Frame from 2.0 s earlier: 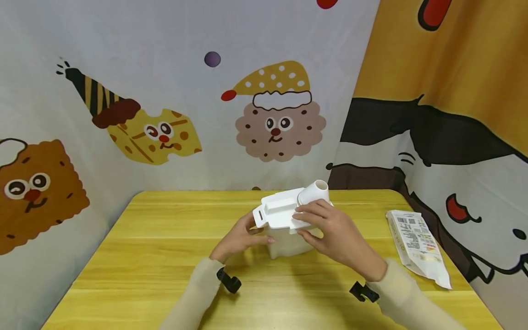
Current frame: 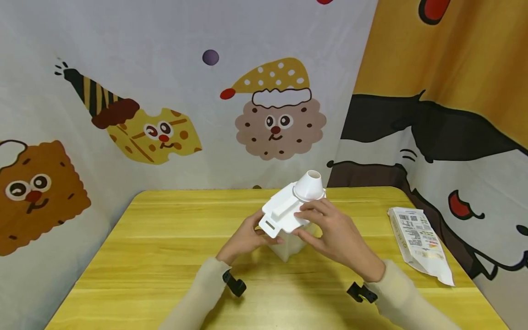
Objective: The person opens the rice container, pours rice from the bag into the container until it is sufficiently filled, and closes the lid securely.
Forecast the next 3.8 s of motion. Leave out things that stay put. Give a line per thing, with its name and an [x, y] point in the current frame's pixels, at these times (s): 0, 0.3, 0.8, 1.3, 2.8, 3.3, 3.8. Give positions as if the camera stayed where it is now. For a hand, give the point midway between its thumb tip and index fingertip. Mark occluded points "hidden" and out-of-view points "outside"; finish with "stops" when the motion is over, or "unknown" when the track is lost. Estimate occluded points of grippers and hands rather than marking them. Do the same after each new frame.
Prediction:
right hand: [297, 225] [298, 226] [305, 226] [305, 228] [310, 227] [310, 225] [303, 231]

